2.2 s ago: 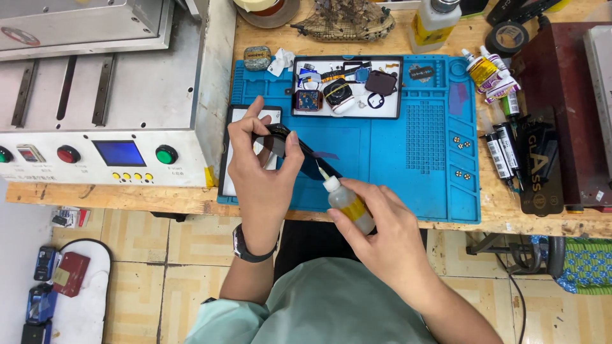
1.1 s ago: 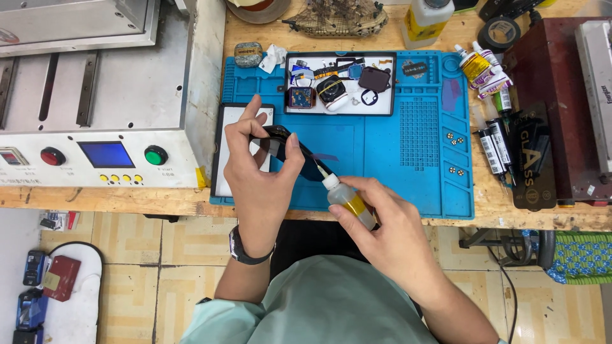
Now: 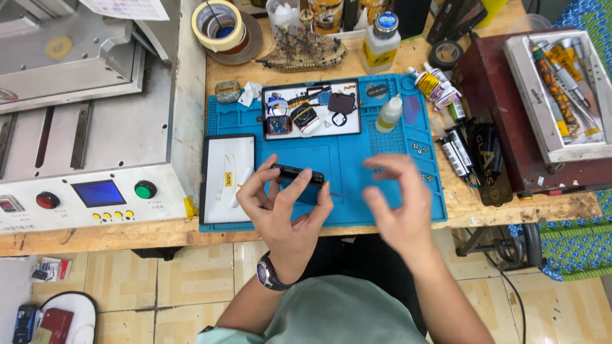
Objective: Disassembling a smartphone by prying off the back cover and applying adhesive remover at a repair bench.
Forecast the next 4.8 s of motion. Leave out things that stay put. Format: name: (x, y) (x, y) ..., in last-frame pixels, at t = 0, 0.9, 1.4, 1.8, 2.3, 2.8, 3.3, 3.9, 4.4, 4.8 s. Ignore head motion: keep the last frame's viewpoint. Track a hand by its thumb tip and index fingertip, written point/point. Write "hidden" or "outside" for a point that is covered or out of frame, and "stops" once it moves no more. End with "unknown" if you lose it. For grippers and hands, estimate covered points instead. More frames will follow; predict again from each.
right hand: (369, 181)/(374, 159) (330, 197)/(332, 196) (330, 201)/(332, 197) (330, 201)/(331, 200) (331, 201)/(333, 200) (331, 197)/(335, 196) (330, 200)/(332, 197) (330, 201)/(331, 200) (330, 204)/(331, 203) (331, 203)/(332, 204)

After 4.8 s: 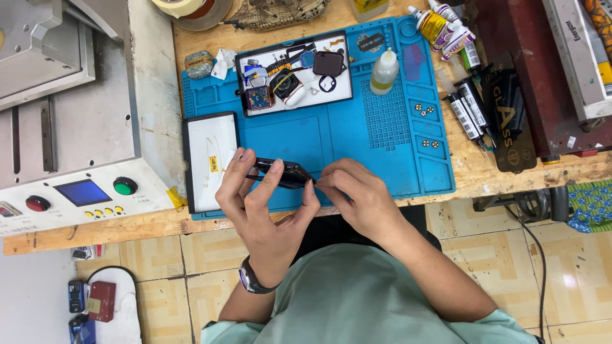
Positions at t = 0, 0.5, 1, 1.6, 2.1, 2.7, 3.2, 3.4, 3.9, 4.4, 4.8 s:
black smartphone: (282, 174) (282, 173) (274, 173) (277, 176) (281, 177) (279, 179) (281, 176) (280, 177) (245, 168) (232, 166) (229, 163)
small squeeze bottle with yellow label: (383, 73) (383, 73) (383, 73) (383, 73) (383, 73) (383, 73) (383, 73) (383, 73) (383, 73) (382, 74) (366, 175)
thin purple plastic pry pick: (315, 183) (315, 182) (318, 180) (314, 187) (314, 187) (314, 187) (314, 187) (310, 187) (295, 186) (281, 182) (275, 177)
left hand: (302, 177)/(278, 167) (302, 177)/(279, 166) (294, 176)/(263, 162) (301, 181)/(275, 171) (302, 183)/(276, 170) (302, 184)/(275, 172) (301, 183)/(275, 170) (305, 179)/(276, 172) (268, 166)/(218, 151) (247, 161)/(191, 140) (242, 158)/(184, 142)
right hand: (319, 186)/(320, 187) (318, 187)/(324, 189) (322, 182)/(326, 181) (316, 190)/(320, 187) (316, 189)/(318, 188) (318, 188)/(319, 189) (318, 189)/(319, 190) (318, 190)/(320, 192) (308, 181)/(314, 164) (364, 79)/(387, 51) (358, 180)/(375, 151)

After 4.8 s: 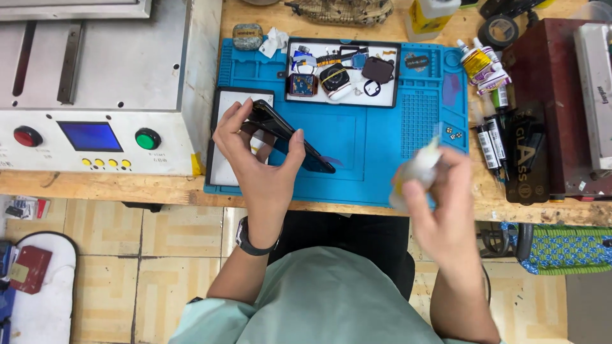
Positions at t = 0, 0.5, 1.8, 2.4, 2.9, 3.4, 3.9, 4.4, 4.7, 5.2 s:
black smartphone: (288, 137) (286, 137) (287, 139) (317, 142) (309, 130) (301, 130) (301, 132) (301, 132) (297, 129) (296, 128)
small squeeze bottle with yellow label: (416, 177) (359, 204) (361, 205) (420, 98) stops
thin purple plastic pry pick: (332, 161) (335, 163) (337, 165) (358, 176) (342, 165) (341, 167) (337, 165) (334, 163) (337, 164) (342, 171)
left hand: (301, 135)/(252, 103) (302, 138)/(252, 107) (304, 141)/(252, 110) (336, 148)/(299, 114) (330, 140)/(291, 105) (323, 141)/(278, 117) (325, 141)/(283, 121) (325, 141)/(282, 121) (322, 139)/(276, 119) (319, 135)/(273, 117)
right hand: (406, 181)/(428, 157) (343, 208)/(348, 184) (347, 197)/(341, 191) (411, 102)/(428, 80) (344, 170)/(348, 163) (343, 168)/(346, 167) (340, 165)/(343, 164) (337, 165)/(341, 164) (339, 167)/(342, 167) (344, 172)/(347, 172)

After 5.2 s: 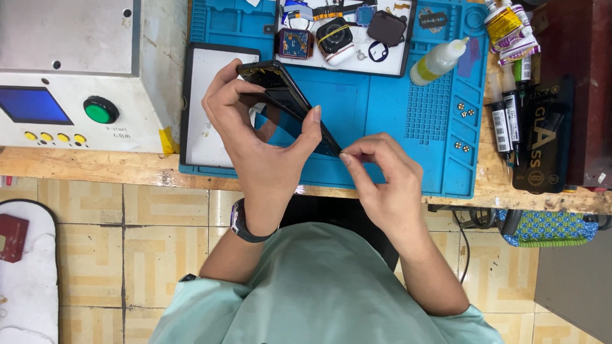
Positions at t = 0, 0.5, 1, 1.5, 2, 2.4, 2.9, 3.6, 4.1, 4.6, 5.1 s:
black smartphone: (288, 103) (334, 122) (351, 130) (356, 126) (353, 124) (355, 123) stops
small squeeze bottle with yellow label: (436, 62) (436, 62) (436, 62) (436, 62) (436, 62) (436, 62) (436, 62) (436, 62) (436, 62) (430, 197) (417, 192)
thin purple plastic pry pick: (341, 153) (392, 163) (400, 161) (405, 156) (402, 154) (398, 156) (395, 158) (398, 156) (411, 154) (410, 147) (411, 147)
left hand: (316, 113)/(259, 87) (335, 109)/(289, 96) (346, 111)/(322, 112) (387, 166)/(368, 130) (375, 156)/(371, 126) (379, 155)/(371, 125) (377, 156)/(370, 125) (376, 157)/(372, 122) (380, 158)/(376, 116) (381, 156)/(376, 109) (379, 156)/(373, 108)
right hand: (344, 155)/(347, 155) (392, 166)/(395, 166) (405, 161)/(407, 159) (404, 159)/(414, 160) (399, 157)/(411, 158) (395, 159)/(407, 159) (392, 161)/(401, 162) (395, 158)/(404, 158) (416, 81)/(455, 41) (427, 194)/(431, 166) (412, 186)/(409, 170)

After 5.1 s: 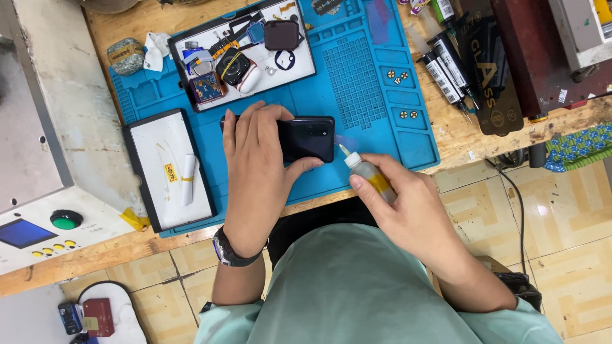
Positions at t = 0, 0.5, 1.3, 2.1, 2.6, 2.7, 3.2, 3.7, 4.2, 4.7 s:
black smartphone: (282, 139) (280, 142) (277, 143) (278, 141) (278, 142) (278, 142) (279, 141) (279, 147) (284, 153) (264, 158)
small squeeze bottle with yellow label: (373, 181) (354, 57) (341, 64) stops
thin purple plastic pry pick: (345, 140) (343, 146) (334, 143) (334, 144) (333, 151) (333, 152) (332, 153) hidden hidden hidden
left hand: (321, 159)/(287, 122) (318, 164)/(286, 127) (320, 167)/(281, 130) (321, 166)/(283, 127) (320, 165)/(283, 127) (321, 165)/(283, 127) (321, 169)/(281, 126) (326, 162)/(267, 134) (331, 154)/(252, 136) (303, 152)/(235, 144)
right hand: (357, 180)/(357, 161) (340, 74)/(358, 38) (336, 144)/(339, 151) (334, 145)/(339, 152) (332, 153)/(339, 159) (332, 154)/(339, 161) (332, 156)/(340, 164) (331, 160)/(342, 167) (338, 148)/(355, 168) (302, 159)/(315, 161)

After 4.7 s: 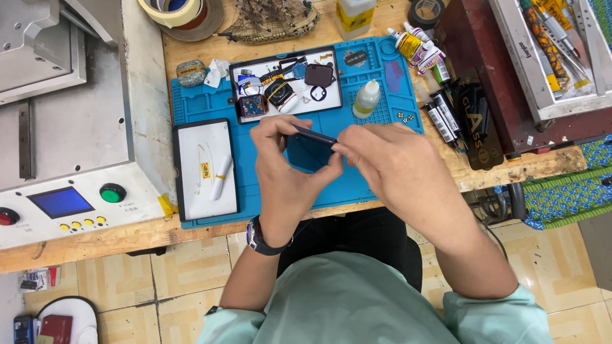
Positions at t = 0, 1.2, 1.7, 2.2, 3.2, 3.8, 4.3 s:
black smartphone: (310, 149) (308, 146) (309, 150) (308, 152) (300, 173) (292, 174) (292, 175)
left hand: (338, 150)/(292, 133) (327, 152)/(316, 140) (327, 158)/(314, 142) (327, 160)/(312, 149) (312, 182)/(265, 167) (310, 194)/(268, 173) (306, 190)/(268, 171)
right hand: (341, 151)/(349, 155) (336, 150)/(336, 148) (333, 159)/(337, 154) (341, 162)/(339, 156) (314, 198)/(292, 155) (322, 205)/(299, 164) (322, 203)/(300, 164)

